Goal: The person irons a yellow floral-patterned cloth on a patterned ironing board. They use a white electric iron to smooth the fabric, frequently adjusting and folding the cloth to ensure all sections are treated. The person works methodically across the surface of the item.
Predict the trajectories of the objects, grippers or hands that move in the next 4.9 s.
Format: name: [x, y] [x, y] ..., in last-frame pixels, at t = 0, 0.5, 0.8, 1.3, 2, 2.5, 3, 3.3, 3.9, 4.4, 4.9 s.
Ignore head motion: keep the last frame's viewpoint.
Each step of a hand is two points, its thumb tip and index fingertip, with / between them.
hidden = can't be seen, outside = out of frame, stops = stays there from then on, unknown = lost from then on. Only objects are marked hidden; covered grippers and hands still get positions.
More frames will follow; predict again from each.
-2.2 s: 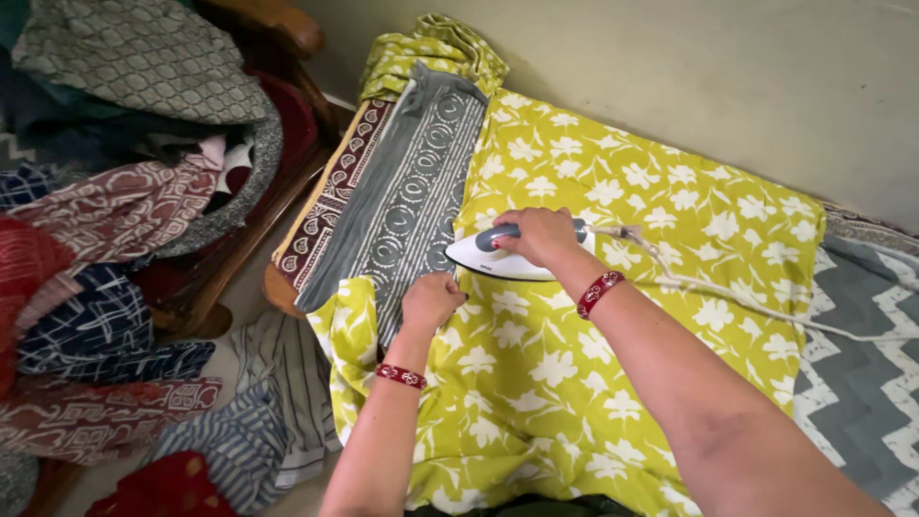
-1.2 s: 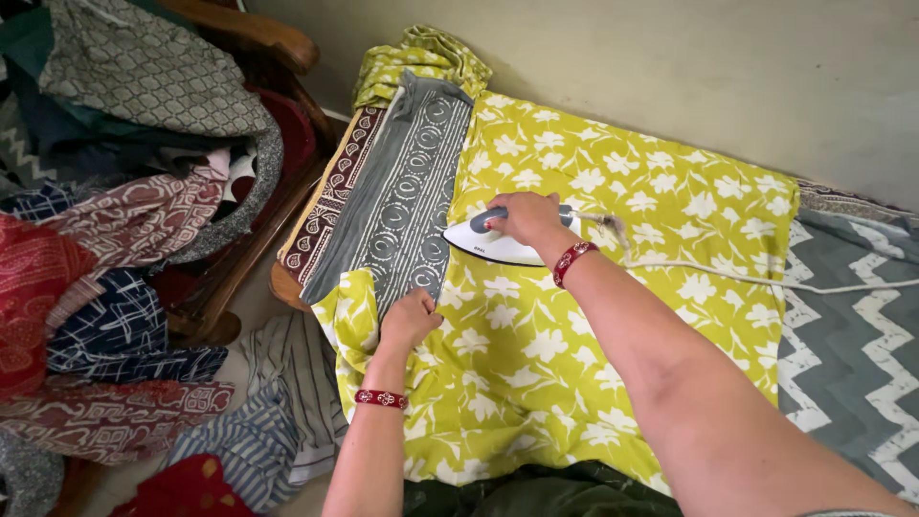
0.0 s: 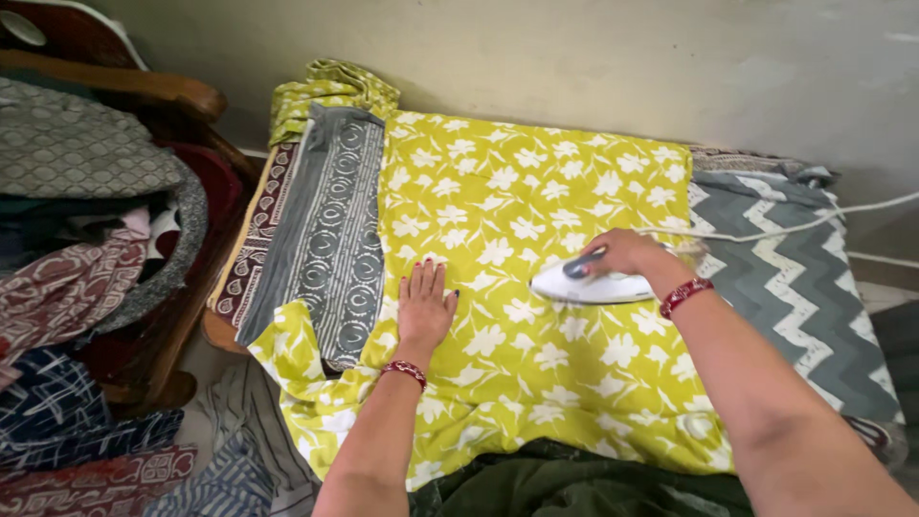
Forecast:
white electric iron: [600, 281] [634, 317] [599, 319] [834, 331] [893, 358] [893, 358] [893, 358] [893, 358] [852, 338] [792, 363] [711, 319]
yellow floral garment: [524, 287] [522, 288] [522, 288] [522, 288] [574, 293] [569, 337] [567, 336] [553, 324] [564, 305] stops
left hand: [453, 295]/[439, 265] [449, 297]/[436, 265] [449, 295]/[436, 264] [443, 296]/[434, 267] [387, 269]/[381, 275] [389, 419]/[372, 386] [433, 401]/[422, 366] [540, 351]/[532, 313] [498, 346]/[486, 306] [510, 329]/[501, 301] [517, 330]/[508, 297]
right hand: [589, 278]/[585, 259] [616, 312]/[614, 290] [577, 318]/[576, 298] [792, 309]/[789, 294] [799, 302]/[799, 301] [767, 458]/[784, 433] [719, 434]/[727, 413] [592, 353]/[608, 319] [835, 316]/[837, 295] [717, 330]/[703, 300] [685, 288]/[680, 272]

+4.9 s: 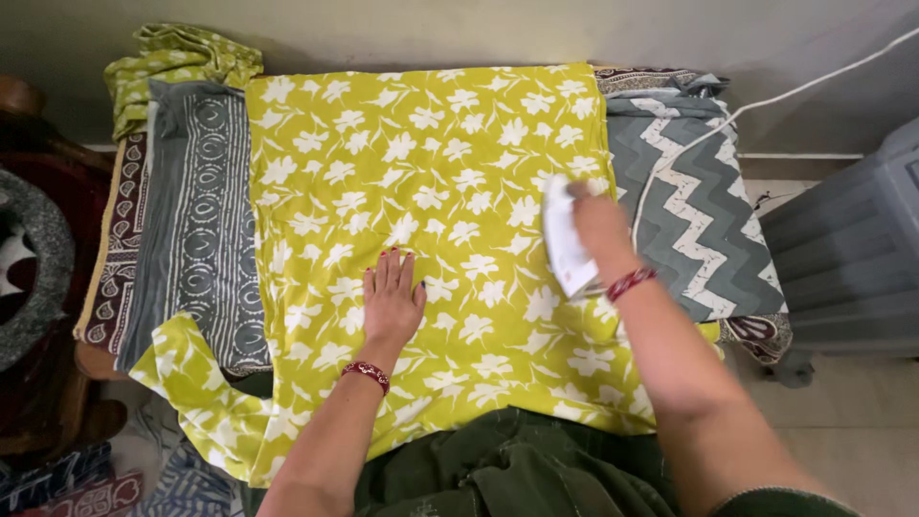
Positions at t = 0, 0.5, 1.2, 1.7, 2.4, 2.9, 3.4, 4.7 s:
white electric iron: [574, 238] [472, 270] [355, 212] [258, 261] [231, 348] [224, 348] [233, 343] [199, 333]
yellow floral garment: [438, 251] [430, 255] [411, 243] [407, 230] [404, 240] [404, 240] [402, 237] [414, 230]
left hand: [421, 285]/[407, 254] [292, 279]/[263, 268] [266, 258]/[256, 259] [262, 258]/[253, 257] [288, 344]/[266, 333] [254, 335]/[240, 327] [266, 295]/[260, 291] [270, 254]/[260, 257]
right hand: [578, 206]/[574, 191] [499, 236]/[501, 211] [413, 194]/[420, 175] [366, 244]/[363, 226] [309, 314]/[295, 289] [298, 321]/[281, 294] [328, 308]/[313, 281] [285, 311]/[270, 285]

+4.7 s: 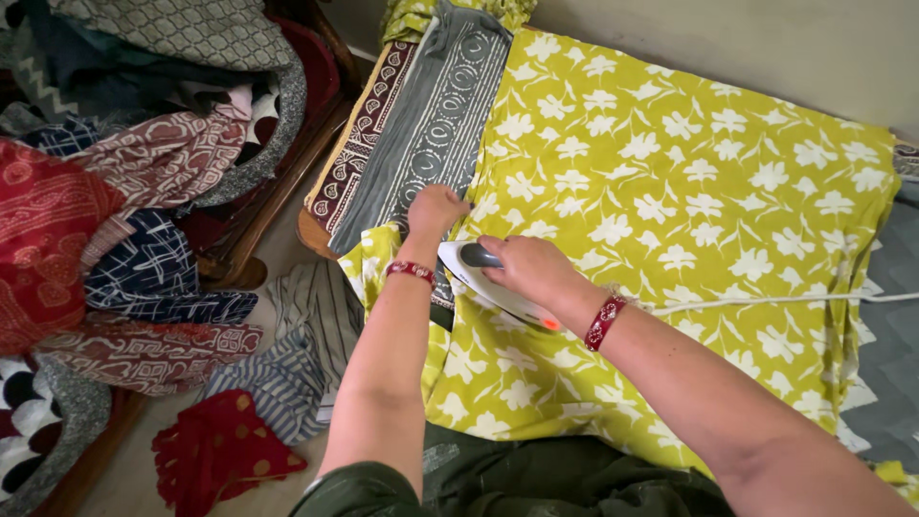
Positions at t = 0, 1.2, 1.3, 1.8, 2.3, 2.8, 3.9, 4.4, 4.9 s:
white electric iron: [503, 283] [508, 264] [509, 262] [508, 264] [519, 254] [515, 239] [504, 227] [536, 260] [518, 247]
left hand: [466, 209]/[455, 207] [491, 182]/[480, 175] [489, 183]/[478, 176] [470, 172]/[466, 167] [468, 170]/[466, 168] [470, 227]/[463, 223] [454, 252]/[454, 255] [455, 254]/[452, 256] [448, 249]/[450, 252]
right hand: [487, 275]/[482, 244] [490, 250]/[491, 225] [490, 248]/[490, 223] [497, 248]/[501, 226] [507, 233]/[515, 213] [502, 215]/[511, 191] [488, 205]/[492, 179] [519, 248]/[513, 220] [505, 236]/[495, 204]

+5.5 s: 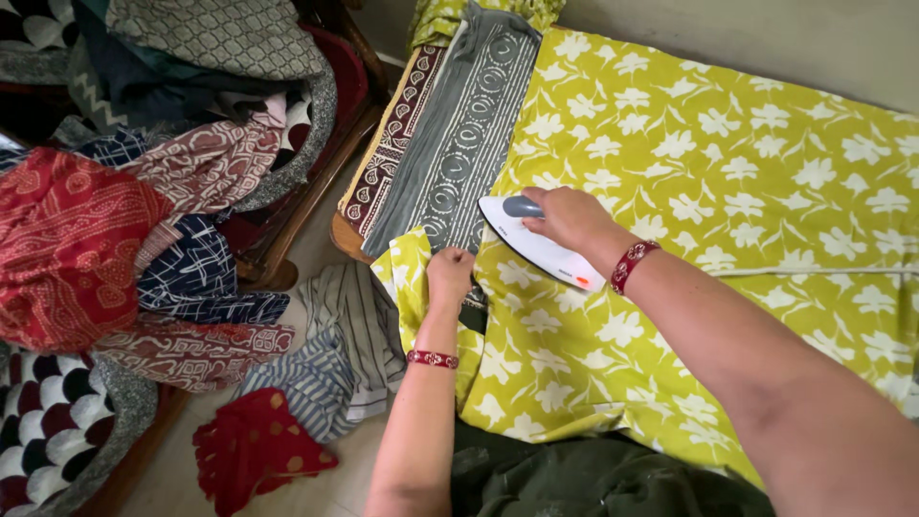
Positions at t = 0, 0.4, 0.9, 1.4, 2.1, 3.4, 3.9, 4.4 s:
white electric iron: [543, 241] [529, 276] [552, 248] [716, 308] [864, 432] outside outside outside
yellow floral garment: [696, 261] [698, 290] [698, 290] [698, 290] [698, 290] [703, 250] [733, 250] [709, 236]
left hand: [468, 257]/[470, 260] [438, 252]/[435, 249] [465, 240]/[460, 232] [572, 270]/[550, 232] [578, 277]/[562, 240] [874, 340]/[889, 342] [911, 329]/[914, 338] [915, 281]/[905, 278]
right hand: [527, 228]/[525, 196] [513, 265]/[508, 235] [540, 219]/[547, 199] [719, 274]/[737, 264] [891, 396]/outside outside outside outside

